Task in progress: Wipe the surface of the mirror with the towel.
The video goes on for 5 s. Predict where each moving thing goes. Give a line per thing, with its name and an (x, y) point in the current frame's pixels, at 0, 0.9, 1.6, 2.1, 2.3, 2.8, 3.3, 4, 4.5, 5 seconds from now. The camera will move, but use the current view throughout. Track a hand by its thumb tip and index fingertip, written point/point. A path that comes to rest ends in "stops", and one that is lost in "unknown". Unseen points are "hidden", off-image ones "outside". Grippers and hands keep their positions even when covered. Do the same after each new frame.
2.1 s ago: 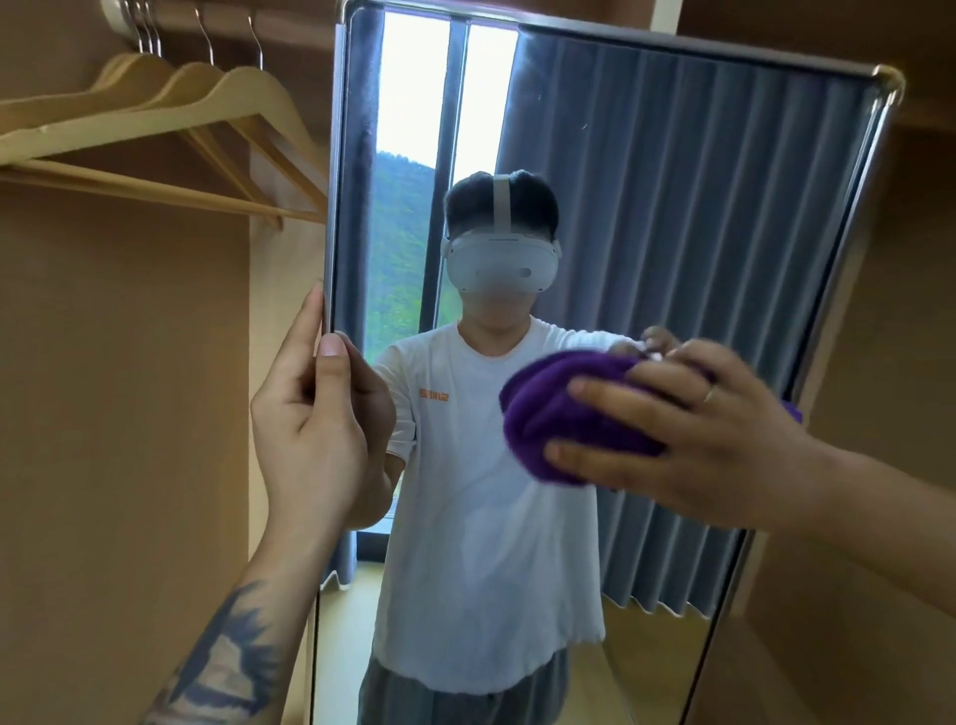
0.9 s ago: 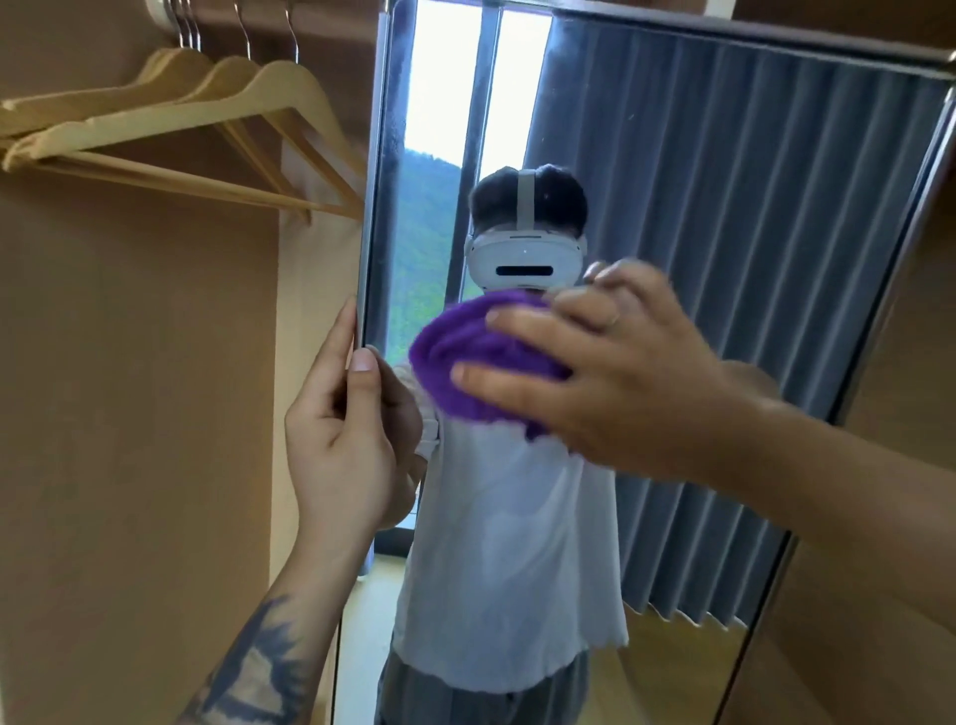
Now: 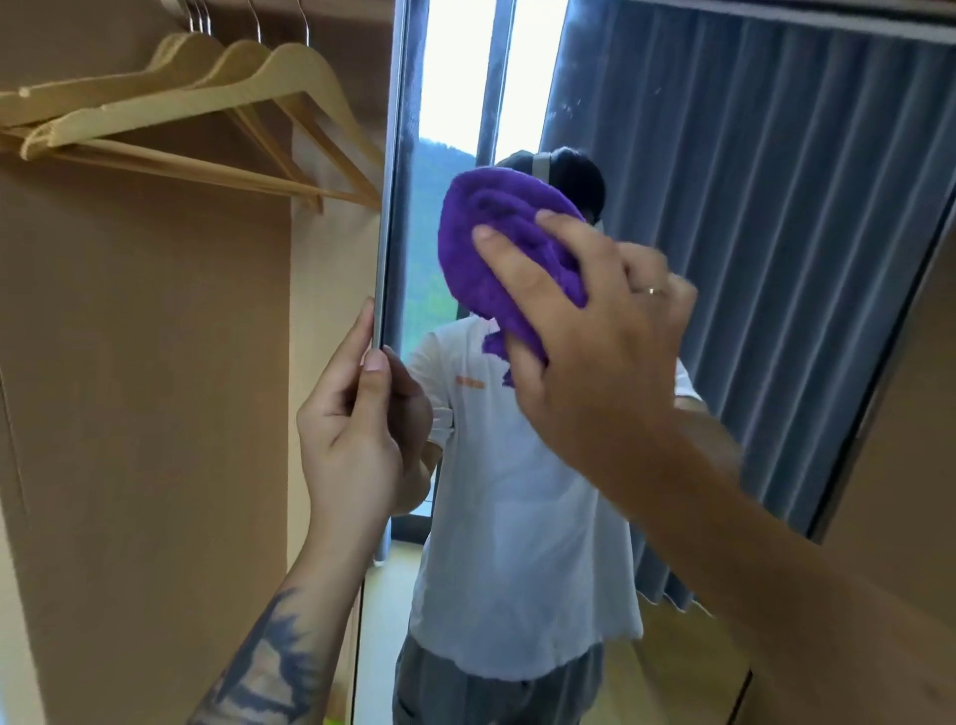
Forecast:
purple towel: (511, 251) (491, 368) (742, 381) (577, 437) (819, 407) (730, 371) (439, 408) (682, 470) (542, 471) (627, 468)
left hand: (383, 365)/(372, 320) (375, 383)/(368, 335) (372, 387)/(361, 338) (382, 397)/(364, 349) (378, 398)/(366, 350) (378, 401)/(367, 354) (360, 400)/(365, 353) (362, 404)/(355, 354) (363, 412)/(354, 363) (365, 431)/(352, 379)
right hand: (513, 320)/(506, 224) (499, 435)/(482, 343) (708, 424)/(774, 360) (580, 487)/(580, 418) (766, 445)/(884, 400) (684, 431)/(755, 355) (445, 482)/(427, 383) (657, 527)/(693, 447) (527, 543)/(534, 448) (582, 518)/(633, 452)

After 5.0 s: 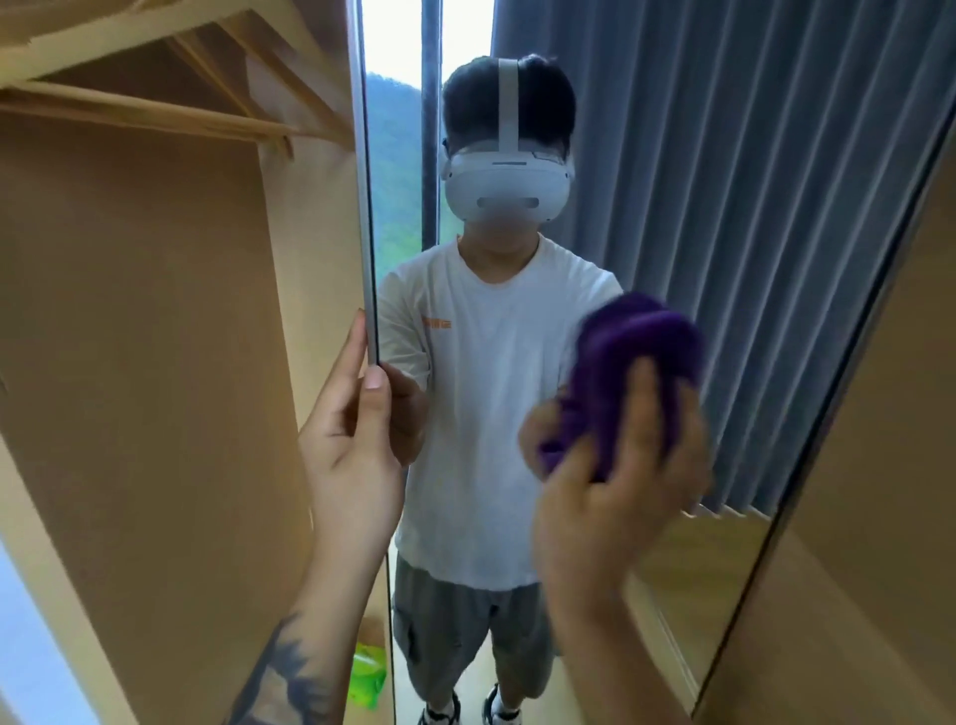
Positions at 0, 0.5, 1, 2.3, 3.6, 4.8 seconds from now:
purple towel: (635, 381) (691, 403) (465, 407) (644, 434) (772, 456) (450, 499)
left hand: (371, 371)/(350, 320) (367, 379)/(350, 328) (369, 385)/(354, 332) (371, 401)/(346, 351) (378, 424)/(347, 377) (373, 423)/(355, 375)
right hand: (593, 434)/(640, 365) (671, 452)/(710, 384) (462, 468)/(444, 387) (588, 475)/(659, 425) (707, 499)/(811, 449) (464, 557)/(433, 484)

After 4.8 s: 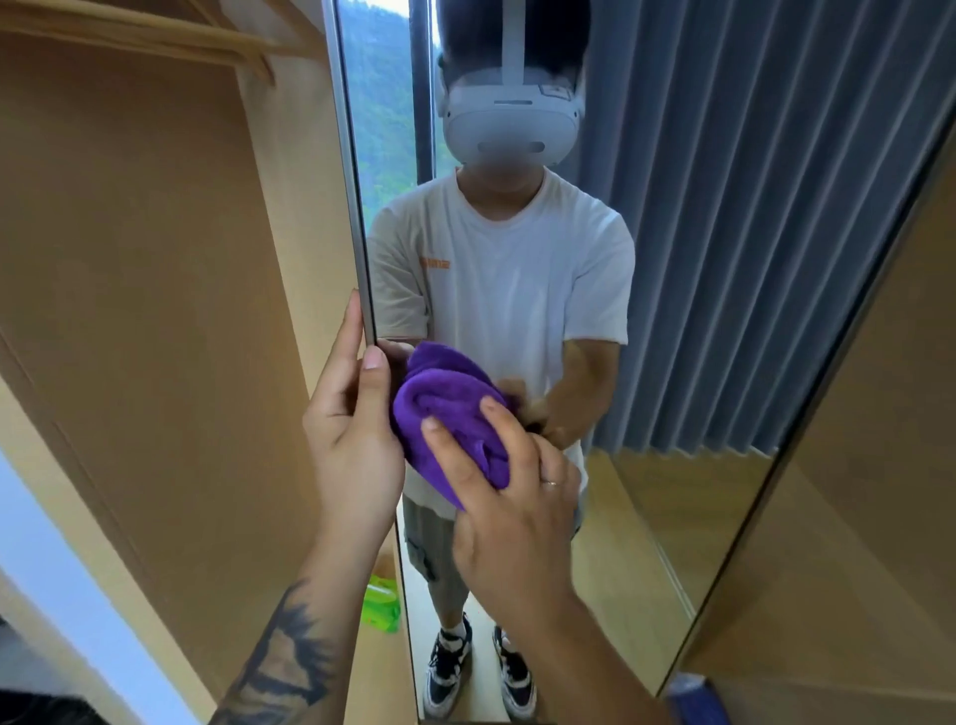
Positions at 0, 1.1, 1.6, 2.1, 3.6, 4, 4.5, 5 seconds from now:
purple towel: (453, 426) (746, 427) (548, 450) (453, 457) (456, 504) (734, 495) (441, 523) (566, 508)
left hand: (370, 351)/(348, 299) (384, 374)/(350, 327) (375, 380)/(361, 333) (376, 399)/(362, 355) (380, 462)/(372, 422) (377, 469)/(367, 431) (374, 478)/(373, 438) (378, 488)/(373, 446)
right hand: (468, 482)/(434, 410) (689, 470)/(787, 415) (549, 501)/(552, 431) (458, 524)/(443, 435) (457, 553)/(444, 485) (688, 532)/(760, 486) (458, 571)/(437, 502) (529, 551)/(581, 486)

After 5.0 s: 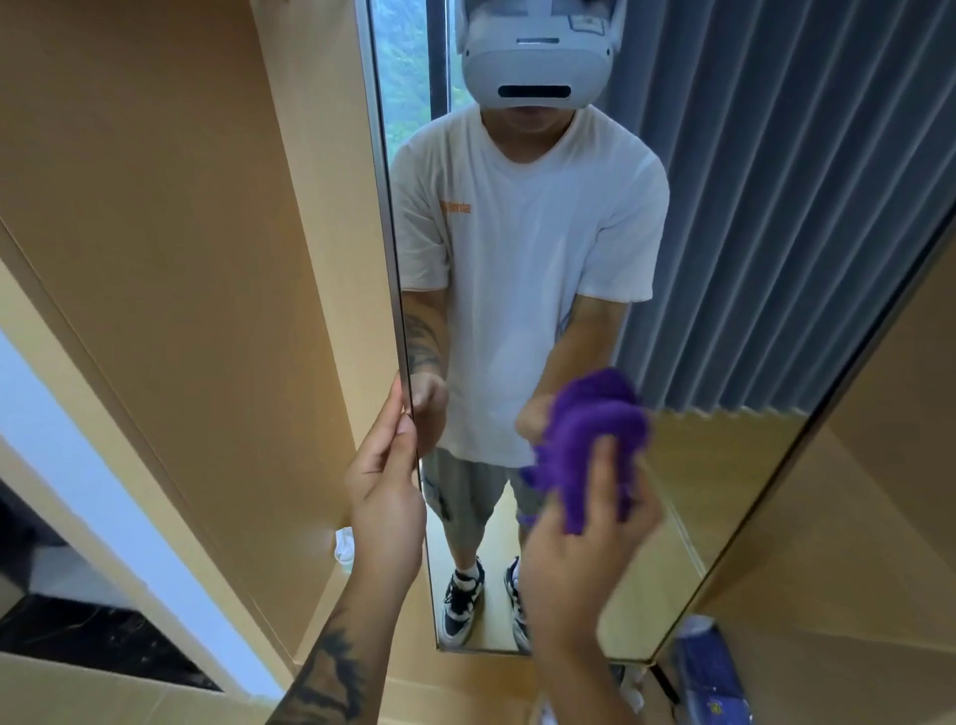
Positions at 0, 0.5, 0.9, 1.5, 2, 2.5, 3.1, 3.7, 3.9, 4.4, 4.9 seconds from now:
purple towel: (595, 448) (740, 460) (461, 487) (636, 466) (696, 462) (479, 464) (495, 458) (490, 452) (495, 476) (477, 455) (475, 466)
left hand: (403, 422)/(399, 379) (404, 431)/(402, 394) (401, 433)/(400, 398) (405, 444)/(407, 414) (411, 447)/(414, 417) (414, 434)/(413, 410) (409, 425)/(439, 427) (421, 412)/(453, 409) (413, 408)/(440, 418) (422, 412)/(451, 417) (423, 416)/(445, 434)
right hand: (554, 490)/(612, 426) (692, 496)/(753, 452) (454, 535)/(442, 468) (594, 496)/(650, 451) (664, 504)/(708, 447) (473, 501)/(462, 442) (498, 486)/(465, 440) (474, 472)/(458, 440) (492, 490)/(463, 467) (478, 465)/(447, 444) (484, 476)/(450, 455)

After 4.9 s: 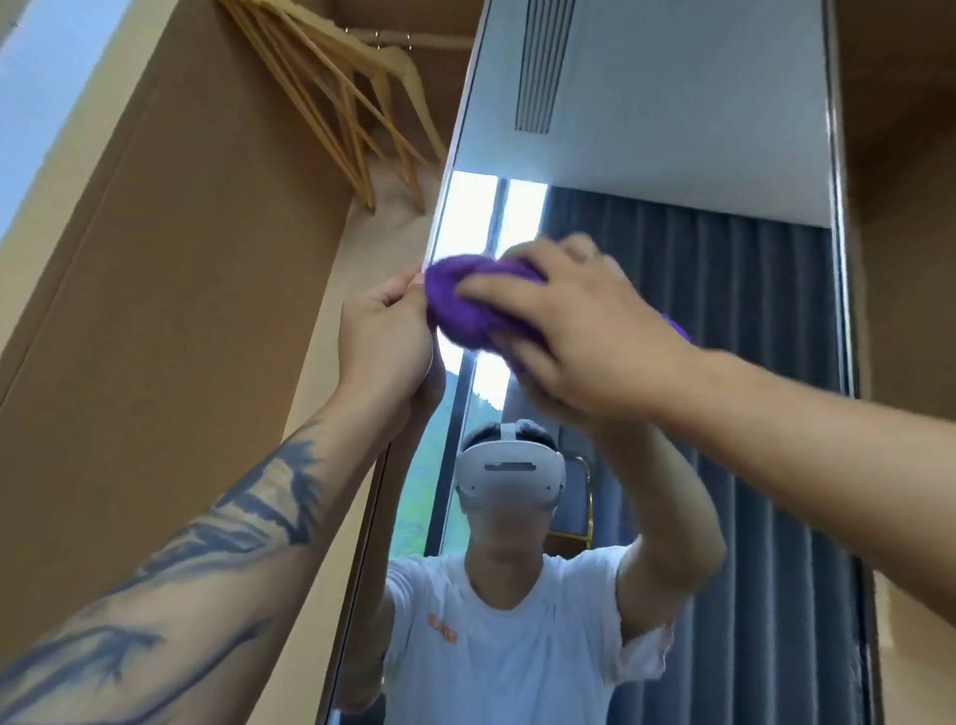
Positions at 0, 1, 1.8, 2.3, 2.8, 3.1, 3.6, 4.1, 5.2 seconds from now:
purple towel: (485, 303) (635, 400) (770, 275) (786, 270) (787, 280) (723, 463) (687, 483) (576, 486) (493, 255)
left hand: (430, 281)/(455, 277) (475, 307)/(435, 236) (469, 313)/(429, 253) (471, 314)/(422, 257) (468, 317)/(422, 263) (469, 321)/(422, 263) (442, 323)/(404, 277) (395, 352)/(399, 309) (394, 384)/(405, 332)
right hand: (494, 325)/(461, 277) (661, 436)/(607, 381) (752, 298)/(767, 230) (774, 289)/(803, 224) (775, 294)/(805, 231) (727, 504)/(709, 429) (698, 519)/(667, 449) (605, 523)/(562, 458) (497, 270)/(470, 213)

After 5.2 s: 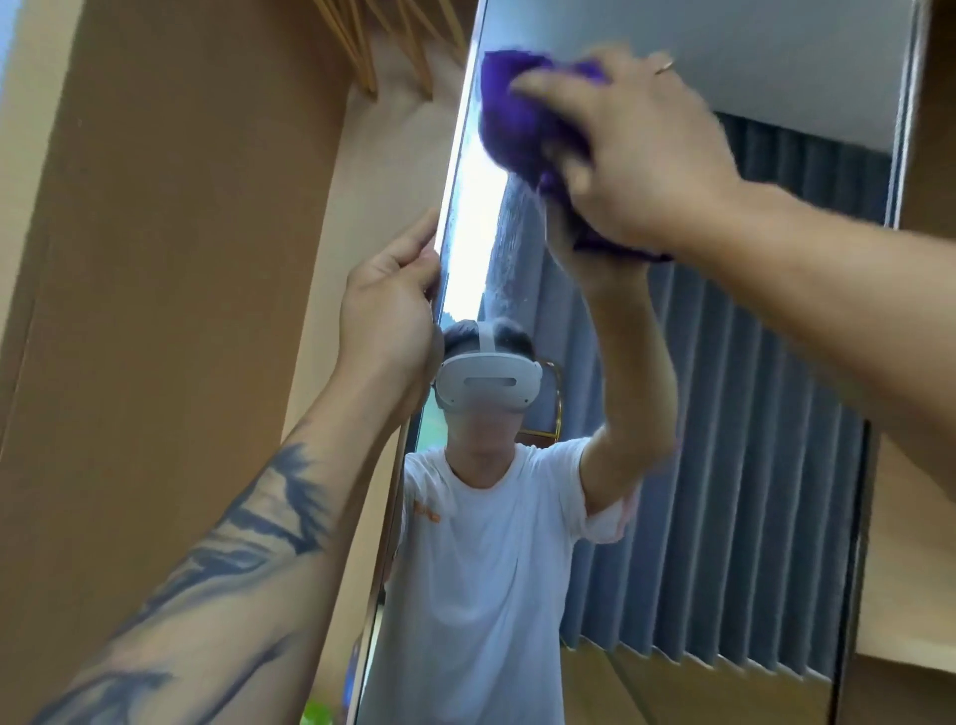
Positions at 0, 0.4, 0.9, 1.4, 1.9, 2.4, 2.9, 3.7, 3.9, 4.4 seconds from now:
purple towel: (538, 120) (500, 344) (477, 364) (503, 415) (541, 452) (577, 462) (605, 462) (708, 359) (696, 507) (732, 516)
left hand: (434, 262)/(443, 208) (403, 275)/(443, 249) (394, 297)/(428, 276) (414, 327)/(430, 287) (420, 337)/(435, 294) (415, 335)/(417, 295) (417, 335)/(424, 295) (420, 339)/(424, 299) stops
right hand: (542, 136)/(513, 68) (539, 369)/(485, 332) (504, 408)/(458, 355) (552, 432)/(493, 401) (587, 477)/(524, 438) (604, 473)/(552, 443) (609, 500)/(580, 442) (697, 399)/(707, 333) (705, 505)/(679, 477) (745, 515)/(715, 495)

